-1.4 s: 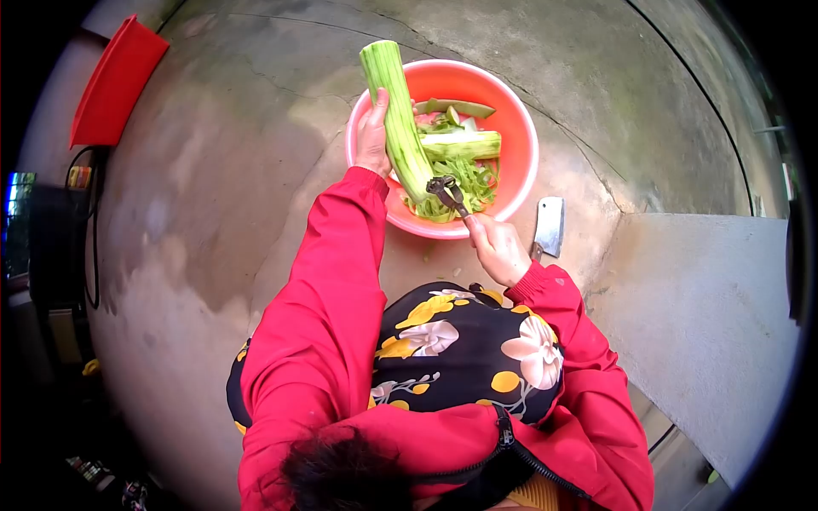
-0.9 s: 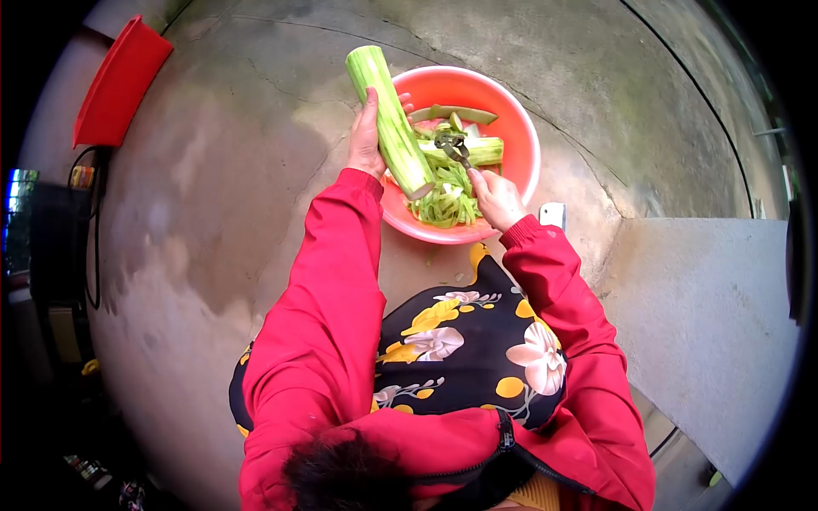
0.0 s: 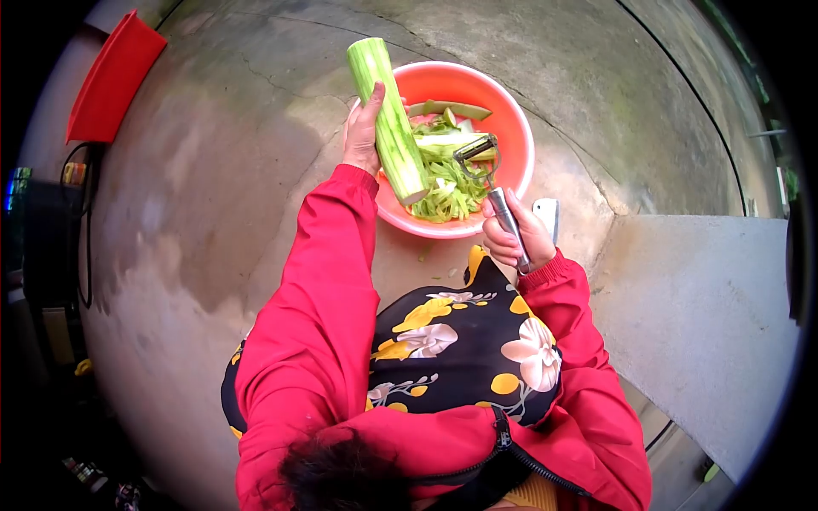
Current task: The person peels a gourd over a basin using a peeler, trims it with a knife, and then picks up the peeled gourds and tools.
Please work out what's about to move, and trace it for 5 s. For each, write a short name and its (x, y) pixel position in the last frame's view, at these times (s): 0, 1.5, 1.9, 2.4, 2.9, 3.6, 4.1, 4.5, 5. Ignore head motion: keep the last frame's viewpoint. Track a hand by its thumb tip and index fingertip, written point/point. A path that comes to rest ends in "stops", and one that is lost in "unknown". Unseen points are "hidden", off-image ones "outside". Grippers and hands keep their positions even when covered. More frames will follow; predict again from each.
long peeled green gourd piece: (387, 121) (391, 120) (415, 109) (398, 109) (398, 105) (375, 105) (367, 101) (398, 92) (411, 106)
metal Y-shaped peeler: (495, 194) (463, 168) (466, 162) (458, 208) (466, 205) (441, 194) (440, 202) (460, 152) (455, 132)
left hand: (374, 83)/(390, 92) (355, 79)/(395, 82) (413, 96)/(426, 102) (388, 91)/(409, 99) (373, 86)/(400, 90) (372, 87)/(388, 85) (367, 82)/(379, 77) (398, 85)/(409, 80) (399, 83)/(420, 89)
right hand: (510, 190)/(485, 215) (431, 199)/(452, 198) (449, 177)/(457, 187) (458, 213)/(470, 218) (462, 221)/(474, 225) (442, 206)/(451, 214) (441, 207)/(453, 217) (466, 165)/(461, 188) (457, 145)/(461, 163)

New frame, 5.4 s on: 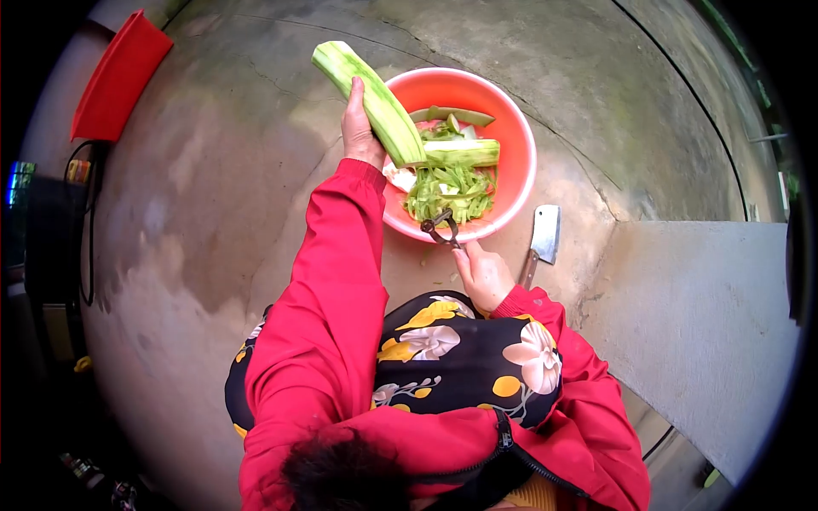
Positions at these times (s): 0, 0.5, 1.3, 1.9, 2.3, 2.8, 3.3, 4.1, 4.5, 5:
long peeled green gourd piece: (376, 102) (404, 115) (383, 109) (393, 116) (397, 113) (409, 116) (367, 99) (376, 110) (404, 120) (385, 116)
metal Y-shaped peeler: (455, 244) (438, 156) (458, 230) (447, 207) (473, 192) (452, 145) (457, 231) (494, 171) (448, 142) (446, 212)
left hand: (356, 78)/(377, 83) (388, 91)/(411, 96) (357, 86)/(389, 91) (370, 90)/(402, 90) (370, 90)/(403, 86) (402, 97)/(406, 84) (356, 84)/(364, 82) (360, 100)/(365, 88) (384, 97)/(398, 89) (367, 93)/(380, 90)
right hand: (460, 244)/(466, 245) (441, 174)/(456, 183) (460, 234)/(468, 241) (450, 210)/(459, 218) (471, 202)/(467, 212) (453, 160)/(457, 179) (461, 245)/(466, 251) (488, 180)/(480, 190) (452, 155)/(453, 168) (453, 219)/(457, 230)

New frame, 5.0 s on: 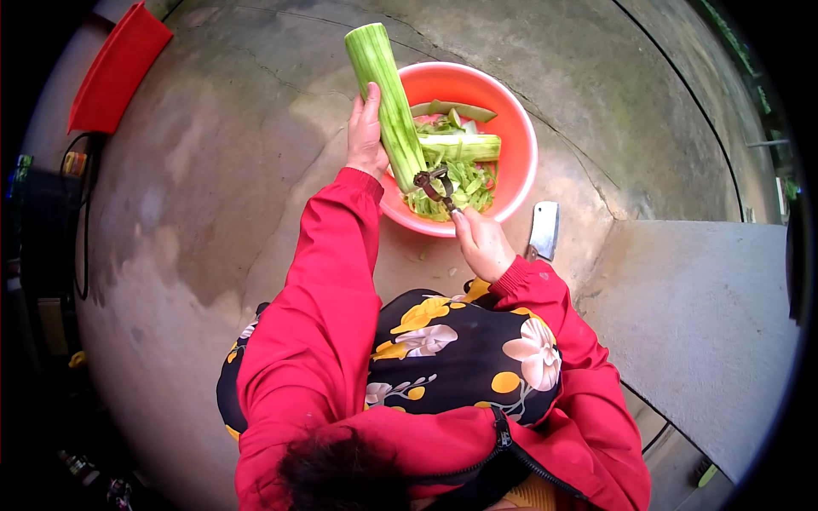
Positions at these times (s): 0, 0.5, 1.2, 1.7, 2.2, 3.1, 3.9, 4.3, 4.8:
long peeled green gourd piece: (389, 107) (400, 114) (428, 140) (400, 132) (390, 148) (386, 149) (372, 120) (378, 132) (383, 141)
metal Y-shaped peeler: (449, 204) (497, 174) (492, 178) (496, 158) (447, 262) (424, 269) (478, 197) (479, 193) (486, 273)
left hand: (372, 84)/(384, 81) (382, 97)/(402, 88) (434, 134)/(451, 125) (409, 121)/(406, 98) (398, 117)/(400, 98) (391, 122)/(390, 110) (364, 108)/(372, 97) (366, 104)/(389, 104) (386, 117)/(398, 114)
right hand: (456, 211)/(459, 223) (502, 171)/(482, 193) (505, 171)/(470, 191) (489, 177)/(485, 190) (457, 272)/(452, 264) (437, 279)/(429, 258) (469, 215)/(482, 200) (475, 209)/(477, 203) (489, 285)/(492, 278)

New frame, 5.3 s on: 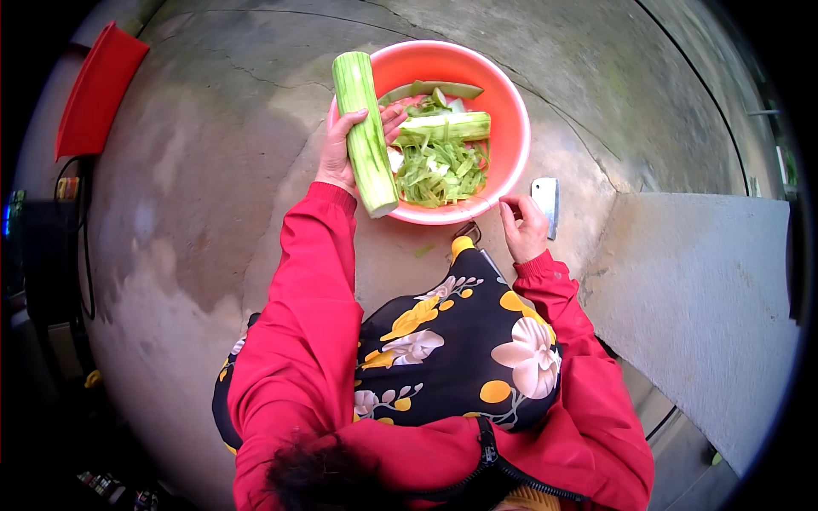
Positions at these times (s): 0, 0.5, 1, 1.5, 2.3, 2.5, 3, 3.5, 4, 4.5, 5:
long peeled green gourd piece: (364, 134) (370, 141) (356, 139) (343, 141) (358, 143) (380, 135) (392, 147) (389, 147) (390, 148) (379, 133) (351, 131)
shorter peeled pale gourd piece: (442, 128) (442, 128) (442, 128) (436, 127) (424, 112) (424, 133) (456, 139) (479, 138) (460, 146) (455, 149) (439, 163)
left hand: (366, 112)/(379, 103) (375, 122)/(386, 110) (360, 120)/(370, 107) (343, 122)/(364, 116) (358, 129)/(376, 115) (376, 121)/(390, 109) (394, 135)/(411, 121) (395, 138)/(403, 126) (389, 130)/(413, 121) (362, 113)/(381, 97) (342, 106)/(352, 99)
right hand: (503, 205)/(502, 200) (436, 162)/(438, 157) (412, 171)/(410, 151) (425, 134)/(417, 120) (447, 144)/(457, 114) (446, 165)/(458, 131) (446, 144)/(464, 133) (474, 141)/(470, 132) (466, 147)/(444, 132) (469, 144)/(443, 144) (444, 167)/(427, 155)

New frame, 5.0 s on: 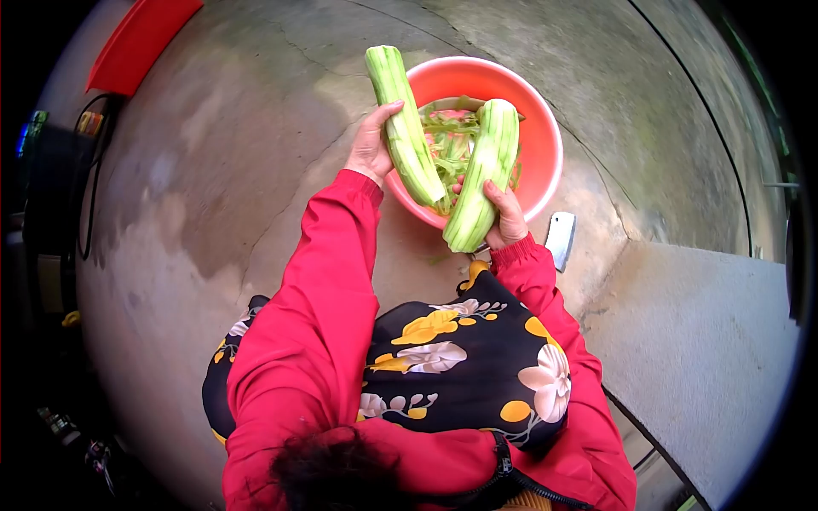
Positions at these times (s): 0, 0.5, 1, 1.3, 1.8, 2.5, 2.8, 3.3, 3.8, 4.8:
long peeled green gourd piece: (403, 128) (408, 120) (375, 109) (378, 108) (370, 105) (401, 115) (399, 116) (407, 124) (415, 123) (427, 125)
shorter peeled pale gourd piece: (487, 176) (482, 182) (424, 234) (431, 234) (458, 197) (450, 181) stops
cleaver with wooden handle: (559, 243) (559, 243) (559, 243) (559, 243) (559, 243) (559, 243) (559, 243) (557, 245) (596, 247) (446, 206)
left hand: (401, 102)/(409, 98) (417, 110)/(412, 97) (380, 93)/(382, 87) (355, 86)/(382, 86) (347, 93)/(372, 81) (390, 102)/(406, 101) (388, 98)/(414, 106) (390, 95)/(422, 105) (407, 98)/(424, 91) (423, 94)/(447, 85)
right hand: (489, 182)/(471, 167) (475, 194)/(471, 172) (415, 269)/(422, 221) (420, 265)/(428, 221) (457, 196)/(447, 185) (445, 170)/(449, 178) (514, 199)/(517, 192) (531, 269)/(550, 265) (560, 258)/(573, 256) (478, 213)/(466, 185)

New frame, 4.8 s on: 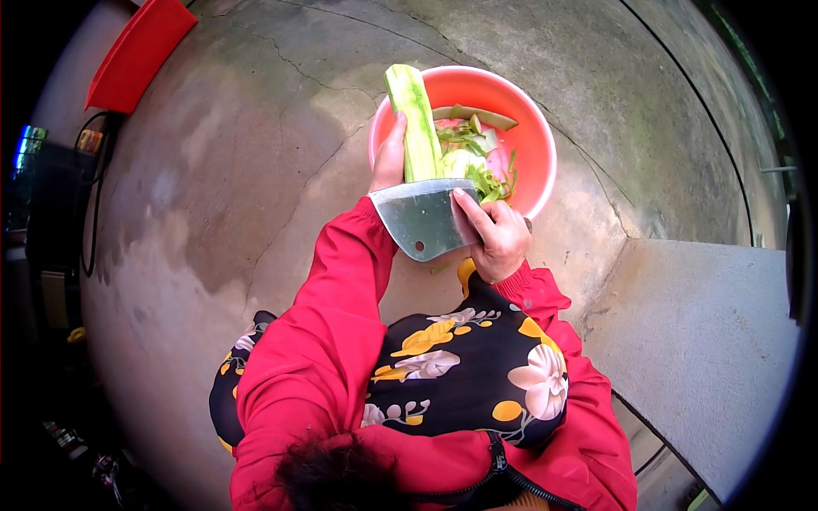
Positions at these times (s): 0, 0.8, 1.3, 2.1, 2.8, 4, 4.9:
long peeled green gourd piece: (418, 138) (426, 142) (439, 141) (449, 154) (458, 167) (456, 170) (433, 166)
cleaver with wooden handle: (435, 218) (453, 199) (454, 196) (475, 163) (485, 150) (485, 145) (499, 129)
left hand: (412, 108)/(436, 98) (411, 117)/(443, 117) (425, 124)/(455, 128) (435, 137)/(461, 137) (443, 147)/(466, 146) (446, 150)/(469, 154) (422, 147)/(444, 155)
right hand: (472, 221)/(458, 194) (486, 208)/(478, 182) (494, 204)/(482, 176) (505, 183)/(498, 156) (508, 174)/(500, 147) (507, 169)/(502, 142) (503, 159)/(515, 145)

